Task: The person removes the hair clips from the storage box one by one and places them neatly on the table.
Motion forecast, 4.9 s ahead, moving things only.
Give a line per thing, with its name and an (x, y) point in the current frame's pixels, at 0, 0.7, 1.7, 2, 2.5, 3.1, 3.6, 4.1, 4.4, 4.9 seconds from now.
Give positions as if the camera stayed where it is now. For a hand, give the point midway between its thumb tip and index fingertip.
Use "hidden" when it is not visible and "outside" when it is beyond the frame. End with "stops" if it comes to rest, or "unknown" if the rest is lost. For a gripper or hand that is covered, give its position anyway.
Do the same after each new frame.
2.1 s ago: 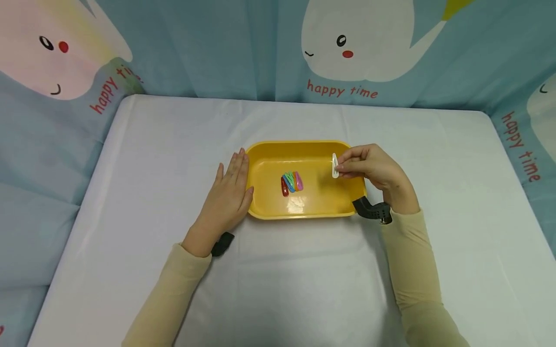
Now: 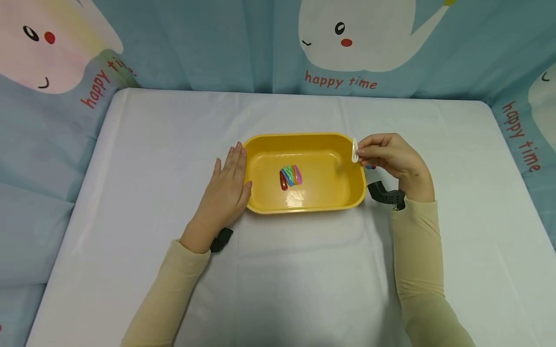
white hair clip: (354, 152) (367, 149) (380, 149) (380, 152) (379, 157) stops
right hand: (354, 151) (367, 147) (380, 147) (380, 151) (378, 154) (375, 156) (376, 157) (375, 157) (377, 155) (381, 152)

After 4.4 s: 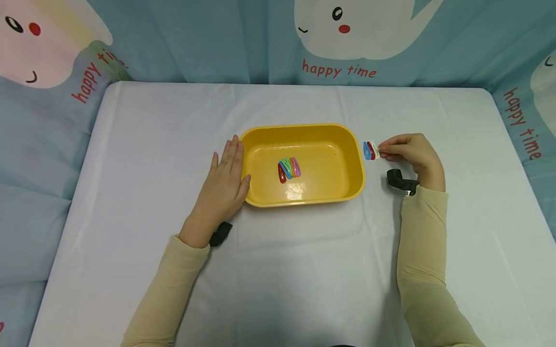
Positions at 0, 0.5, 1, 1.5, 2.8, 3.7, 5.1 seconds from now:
right hand: (376, 146) (381, 143) (383, 134) (364, 137) (297, 155) (291, 165) (293, 164)

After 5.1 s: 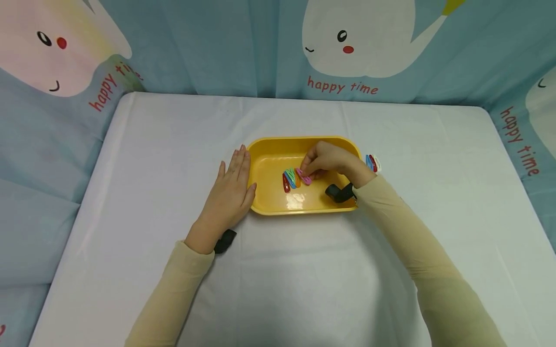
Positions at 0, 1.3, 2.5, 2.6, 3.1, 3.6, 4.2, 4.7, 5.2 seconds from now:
pink hair clip: (304, 176) (309, 168) (334, 160) (337, 160) (344, 159) (351, 156) (358, 154) (369, 151) (379, 151)
right hand: (298, 173) (305, 165) (332, 158) (334, 158) (342, 157) (348, 155) (356, 152) (368, 148) (378, 148)

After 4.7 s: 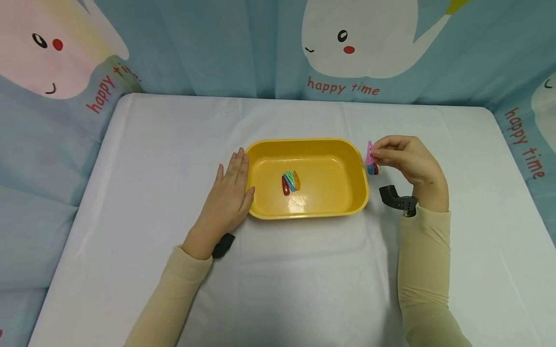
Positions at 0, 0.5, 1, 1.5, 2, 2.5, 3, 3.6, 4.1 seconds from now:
pink hair clip: (370, 154) (380, 153) (386, 157) (386, 163) (386, 165) stops
right hand: (369, 151) (379, 150) (385, 155) (384, 159) (382, 161) (383, 161) (383, 161) (384, 161) (385, 156)

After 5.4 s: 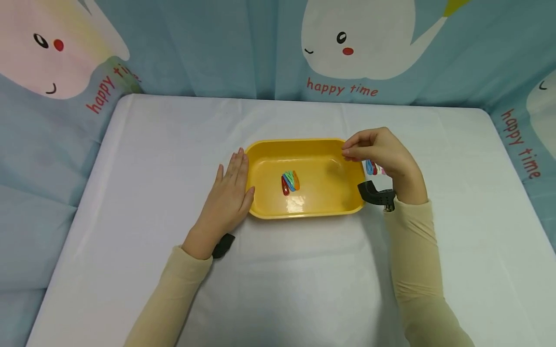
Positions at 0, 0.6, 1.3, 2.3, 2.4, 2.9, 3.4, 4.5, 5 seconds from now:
orange hair clip: (296, 180) (296, 180) (296, 180) (297, 181) (297, 181) (299, 180) (299, 177) (311, 169) (321, 166)
right hand: (340, 150) (313, 158) (296, 168) (292, 179) (292, 179) (292, 177) (291, 174) (305, 166) (317, 163)

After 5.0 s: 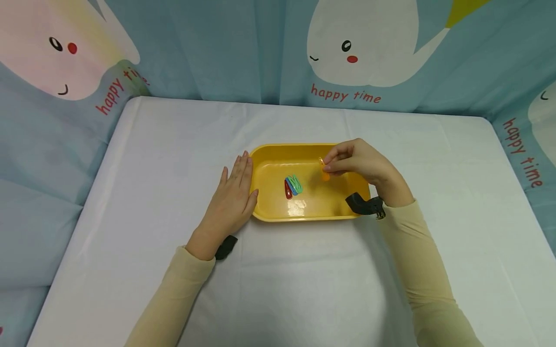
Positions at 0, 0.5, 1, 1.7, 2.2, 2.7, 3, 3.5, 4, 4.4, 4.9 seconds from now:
orange hair clip: (324, 170) (334, 167) (346, 166) (360, 165) (365, 167) (373, 167) (377, 169) (383, 169) (388, 169) (393, 169) (393, 170)
right hand: (321, 167) (331, 166) (343, 164) (357, 163) (363, 165) (371, 167) (376, 167) (382, 167) (387, 166) stops

